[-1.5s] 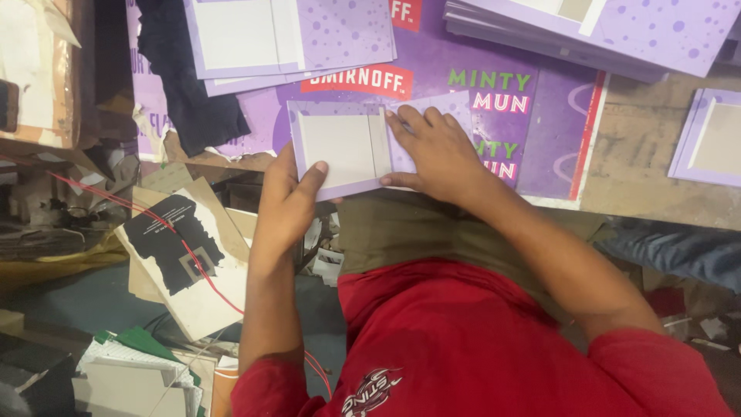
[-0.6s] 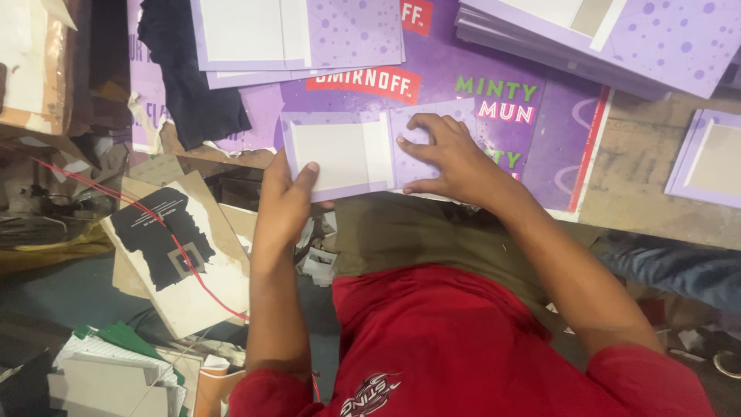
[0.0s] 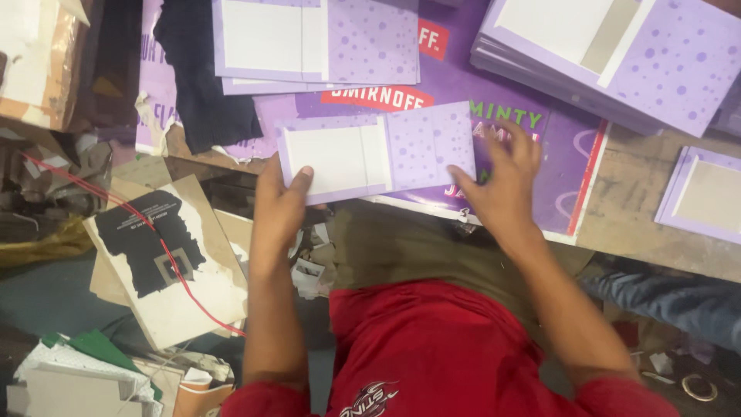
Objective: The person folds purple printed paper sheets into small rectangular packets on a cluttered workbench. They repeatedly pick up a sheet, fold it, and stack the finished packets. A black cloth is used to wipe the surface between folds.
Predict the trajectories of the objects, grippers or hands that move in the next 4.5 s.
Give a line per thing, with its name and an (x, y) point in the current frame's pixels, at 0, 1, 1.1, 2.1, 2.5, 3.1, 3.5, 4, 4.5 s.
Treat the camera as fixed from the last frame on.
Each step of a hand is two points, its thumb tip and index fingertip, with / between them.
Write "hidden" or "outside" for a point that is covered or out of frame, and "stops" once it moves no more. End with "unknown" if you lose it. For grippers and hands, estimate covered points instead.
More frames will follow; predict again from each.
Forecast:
purple dotted card: (376, 152) (325, 37) (323, 34) (322, 48) stops
purple dotted card: (614, 46) (614, 46) (614, 46) (673, 37) (664, 40) (675, 36) (662, 39) (639, 50) (653, 51)
stack of purple cards: (596, 70) (596, 70) (596, 70) (694, 57) (674, 60) (674, 57) (655, 58) (623, 58) (620, 52)
left hand: (308, 167)/(307, 145) (251, 55)/(218, 31) (252, 51)/(223, 36) (542, 19)/(518, 19) (541, 23)/(513, 25) (543, 21)/(512, 23) (552, 14)/outside (579, 120)/(679, 9) (589, 135)/(689, 11)
right hand: (451, 171)/(481, 129) (404, 59)/(429, 40) (400, 61)/(423, 50) outside outside outside (730, 95)/outside (692, 110)/(682, 131) (701, 101)/(702, 125)

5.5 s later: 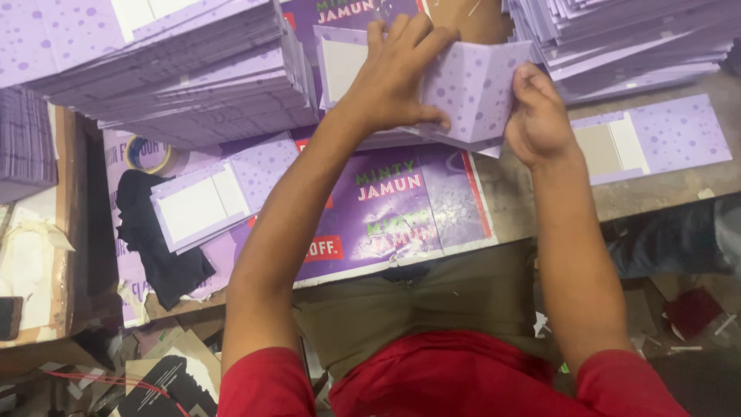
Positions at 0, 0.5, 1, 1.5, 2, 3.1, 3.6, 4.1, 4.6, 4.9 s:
black cloth: (153, 249) (153, 249) (167, 239) (390, 206) (342, 218) (309, 251) (358, 278) (357, 272) (328, 287) (299, 292)
purple dotted card: (457, 90) (366, 218) (344, 215) (332, 209) (326, 198) (300, 216) (309, 230) stops
purple dotted card: hidden (386, 108) (386, 108) (386, 108) (386, 108) (386, 108) (386, 108) (419, 103) (358, 144) (319, 236)
stack of purple cards: (405, 98) (376, 117) stops
left hand: (442, 130)/(451, 40) (388, 265)/(397, 244) (120, 196)/(89, 188) (414, 227)/(409, 210) (399, 213)/(394, 206) (366, 215)/(359, 205) (337, 289)/(341, 284) (326, 256)/(327, 257) (288, 284)/(298, 289) (303, 302)/(297, 284)
right hand: (524, 61)/(498, 58) (437, 231)/(436, 202) (398, 208)/(395, 195) (423, 194)/(407, 196) (412, 204)/(403, 218) (393, 273)/(402, 195) (399, 270)/(371, 199) (496, 124)/(506, 121) (453, 201)/(453, 158) (400, 231)/(381, 228)

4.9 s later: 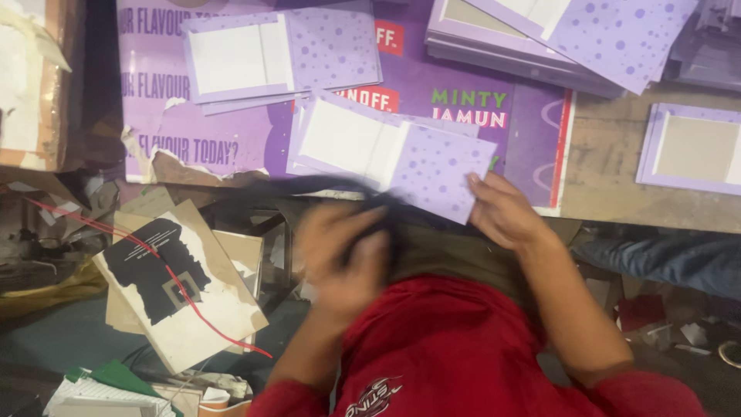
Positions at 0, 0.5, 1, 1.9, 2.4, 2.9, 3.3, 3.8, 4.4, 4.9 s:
black cloth: (365, 214) (372, 148) (333, 135) (251, 131) (224, 132) (286, 173) (518, 230) (509, 200) stops
purple dotted card: (396, 156) (391, 153) (379, 143) (399, 146) (375, 144) (386, 156) stops
stack of purple cards: (567, 37) (567, 37) (567, 37) (567, 37) (567, 37) (552, 11) (554, 8) (575, 15) (604, 7) outside
left hand: (382, 231)/(378, 209) (359, 121)/(349, 112) (368, 152)/(360, 141) (217, 115)/(212, 119) (191, 146)/(188, 151) (287, 177)/(281, 179) (545, 177)/(538, 177) (460, 1)/(441, 8) outside/(444, 2) outside
right hand: (473, 179)/(449, 168) (456, 185)/(434, 179) (463, 163)/(456, 146) (478, 156)/(474, 136) (473, 174)/(449, 164) (532, 85)/outside (533, 80)/outside (563, 128)/(605, 31) (574, 108)/(625, 26) (586, 109)/(669, 19)

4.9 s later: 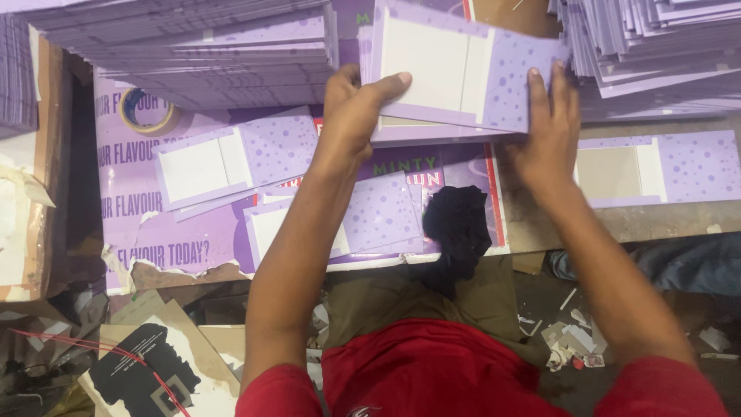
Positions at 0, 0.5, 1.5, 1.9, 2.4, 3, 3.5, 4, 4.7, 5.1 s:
black cloth: (454, 235) (454, 235) (454, 235) (454, 235) (454, 235) (454, 235) (467, 246) (378, 205) (182, 269) (337, 223)
purple dotted card: hidden (492, 178) (463, 80) (465, 80) (468, 83) (498, 146) (456, 152) (306, 225) (314, 222) (306, 223)
stack of purple cards: (465, 75) (485, 187) (461, 92) (463, 91) (447, 84) stops
left hand: (402, 80)/(383, 70) (414, 225)/(407, 231) (388, 103)/(366, 97) (381, 104)/(363, 89) (376, 107)/(364, 100) (418, 231)/(378, 198) (475, 281)/(469, 271) (374, 216)/(363, 201) (151, 277)/(138, 276) (328, 225)/(300, 209)
right hand: (505, 147)/(534, 73) (629, 133)/(548, 94) (536, 107)/(557, 93) (542, 100)/(565, 101) (553, 91)/(574, 102) (583, 169)/(577, 138) (568, 179)/(553, 161) (391, 218)/(388, 201) (400, 215)/(380, 197) (395, 259)/(384, 184)

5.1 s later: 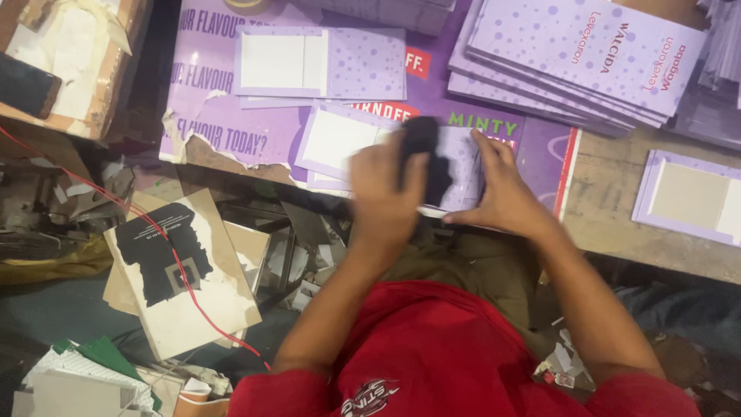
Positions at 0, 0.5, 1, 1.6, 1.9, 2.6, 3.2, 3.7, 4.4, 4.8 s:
black cloth: (424, 162) (463, 174) (456, 199) (380, 249) (439, 189) (485, 104) (454, 147) (466, 178) (279, 219) (289, 233)
stack of purple cards: (579, 56) (579, 56) (579, 56) (579, 56) (581, 48) (607, 46) (683, 47) (613, 123) (604, 74) (575, 48)
left hand: (419, 160)/(397, 134) (462, 188)/(457, 170) (457, 209)/(445, 202) (380, 215)/(379, 229) (459, 135)/(434, 79) (512, 35)/(507, 36) (578, 118)/(555, 42) (554, 133)/(574, 90) (283, 166)/(263, 162) (287, 176)/(275, 174)
right hand: (452, 222)/(468, 142) (447, 214)/(488, 131) (454, 211)/(469, 139) (420, 208)/(406, 128) (648, 93)/(721, 88) (683, 83)/(678, 90) outside (692, 271)/(628, 183) (603, 84)/(601, 79) (491, 149)/(512, 153)

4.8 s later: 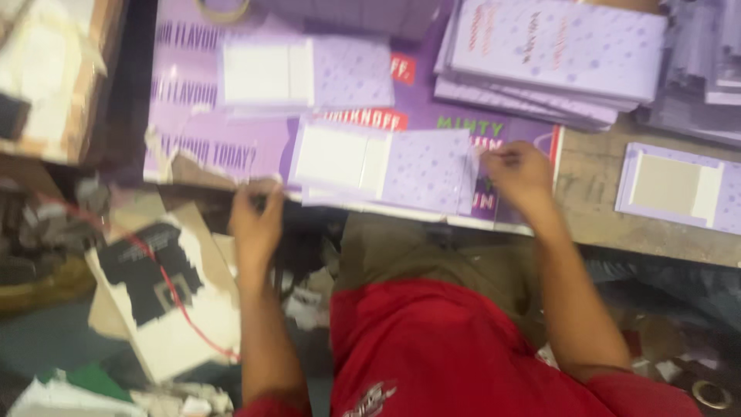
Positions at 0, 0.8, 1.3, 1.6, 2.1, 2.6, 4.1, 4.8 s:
black cloth: (284, 243) (332, 245) (275, 289) (313, 268) (346, 246) (441, 105) (441, 112) (447, 106)
purple dotted card: (384, 164) (374, 208) (414, 174) (394, 167) (396, 159) stops
left hand: (280, 186)/(266, 185) (320, 196)/(292, 192) (262, 225)/(264, 226) (311, 212)/(308, 215) (359, 199)/(345, 199) (488, 43)/(459, 34) (470, 53)/(456, 58) (471, 43)/(457, 49)
right hand: (477, 150)/(496, 153) (375, 224)/(376, 179) (418, 191)/(417, 173) (387, 186)/(381, 175) (498, 174)/(503, 164) (618, 83)/(644, 93) (657, 63)/(654, 84) (646, 79)/(656, 96)

